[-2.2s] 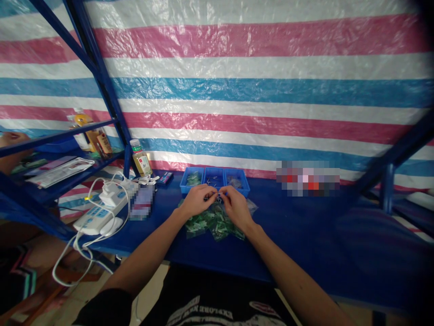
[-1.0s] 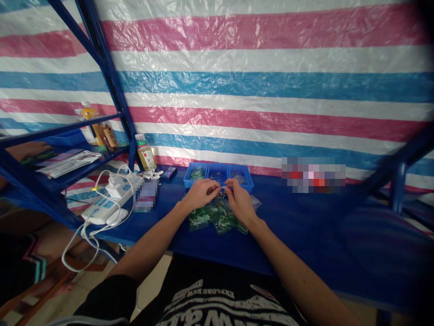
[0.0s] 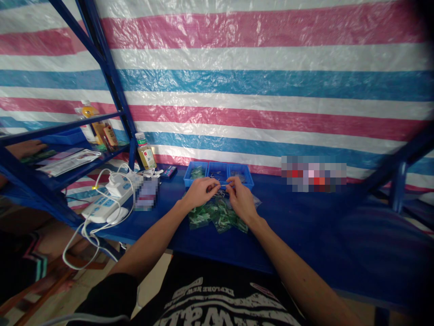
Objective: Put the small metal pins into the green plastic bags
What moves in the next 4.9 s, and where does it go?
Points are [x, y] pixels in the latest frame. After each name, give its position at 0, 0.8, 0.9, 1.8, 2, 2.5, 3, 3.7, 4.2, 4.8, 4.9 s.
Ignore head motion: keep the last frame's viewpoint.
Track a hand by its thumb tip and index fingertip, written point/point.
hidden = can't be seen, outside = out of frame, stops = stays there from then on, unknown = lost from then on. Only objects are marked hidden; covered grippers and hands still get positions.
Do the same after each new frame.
small metal pin: [223, 186] [223, 185] [223, 185] [215, 174] [215, 174] hidden hidden hidden hidden hidden hidden
left hand: [220, 187]/[220, 188] [220, 187]/[220, 188] [219, 187]/[219, 188] [212, 178]/[212, 178] [210, 177]/[211, 175] [219, 190]/[220, 189] [219, 191]/[220, 189] [221, 193]/[220, 193] stops
right hand: [229, 187]/[226, 184] [229, 188]/[227, 188] [230, 187]/[228, 189] [229, 187]/[229, 182] [228, 191]/[226, 188] [230, 195]/[230, 195] [227, 192]/[226, 194] [223, 190]/[220, 187] [228, 191]/[222, 190] [231, 199]/[223, 199] [231, 199]/[223, 199]

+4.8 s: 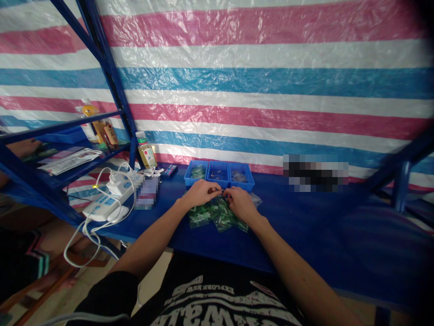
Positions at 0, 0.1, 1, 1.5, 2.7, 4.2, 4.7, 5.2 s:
small metal pin: hidden hidden hidden [221, 189] [223, 188] [223, 187] [219, 179] hidden
left hand: [221, 193]/[221, 194] [220, 193]/[221, 194] [221, 193]/[221, 193] [222, 191]/[220, 193] [221, 190]/[220, 191] [221, 188]/[220, 189] [217, 180]/[215, 181] [218, 184]/[220, 182]
right hand: [231, 198]/[223, 197] [231, 198]/[223, 198] [228, 198]/[225, 200] [225, 192]/[222, 193] [226, 190]/[223, 189] [230, 187]/[228, 192] [230, 187]/[227, 190] [229, 195]/[223, 193]

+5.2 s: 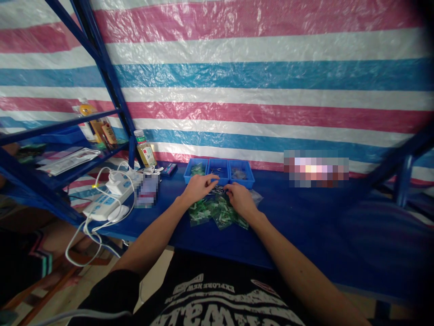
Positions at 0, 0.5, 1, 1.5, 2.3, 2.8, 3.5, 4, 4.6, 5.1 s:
left hand: [217, 182]/[220, 179] [220, 184]/[222, 181] [221, 185]/[221, 186] stops
right hand: [229, 192]/[223, 191] [229, 189]/[225, 192] [223, 184]/[225, 185] [223, 185]/[222, 186] [225, 185]/[222, 183] [227, 183]/[224, 184] [227, 185]/[225, 185] [229, 184]/[227, 189] [227, 186]/[225, 187] [229, 182]/[228, 187]

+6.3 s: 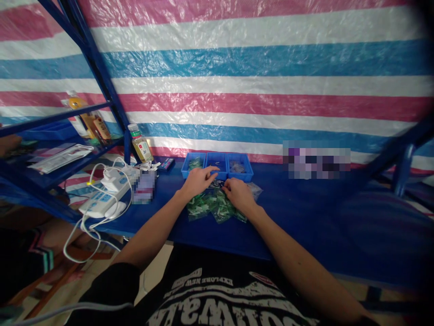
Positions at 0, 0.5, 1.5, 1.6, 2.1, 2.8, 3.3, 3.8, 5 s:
left hand: [216, 175]/[218, 170] [218, 181]/[220, 179] [218, 181]/[218, 183] [218, 182]/[218, 184] [218, 181]/[219, 183] [219, 180]/[218, 182] [218, 179]/[218, 181] [219, 182]/[220, 183] [214, 176]/[217, 173]
right hand: [224, 188]/[225, 189] [225, 179]/[224, 181] [224, 182]/[221, 179] [225, 181]/[222, 181] [226, 181]/[222, 180] [228, 178]/[225, 183] [226, 180]/[224, 183] [223, 181]/[221, 186] [222, 189]/[220, 188]

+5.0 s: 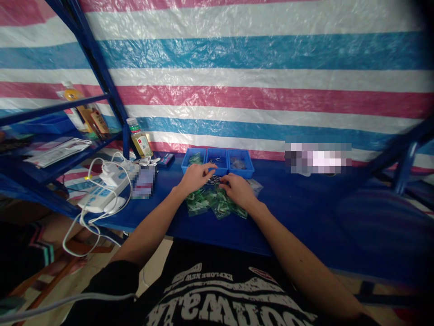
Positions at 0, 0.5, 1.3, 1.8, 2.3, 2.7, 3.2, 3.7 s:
small green plastic bag: [220, 192] [220, 186] [219, 173] [218, 174] [222, 175] [219, 170] [215, 161] [197, 160]
left hand: [215, 172]/[217, 168] [219, 175]/[220, 173] [222, 176]/[213, 178] [220, 172]/[216, 175] [216, 173]/[222, 171] [218, 171]/[213, 173] [210, 162]/[209, 153] [196, 160]/[198, 155]
right hand: [222, 185]/[220, 184] [226, 179]/[225, 181] [222, 174]/[227, 174] [223, 173]/[227, 174] [229, 168]/[230, 169] [225, 170]/[228, 173] [226, 169]/[228, 168] [223, 184]/[222, 185]

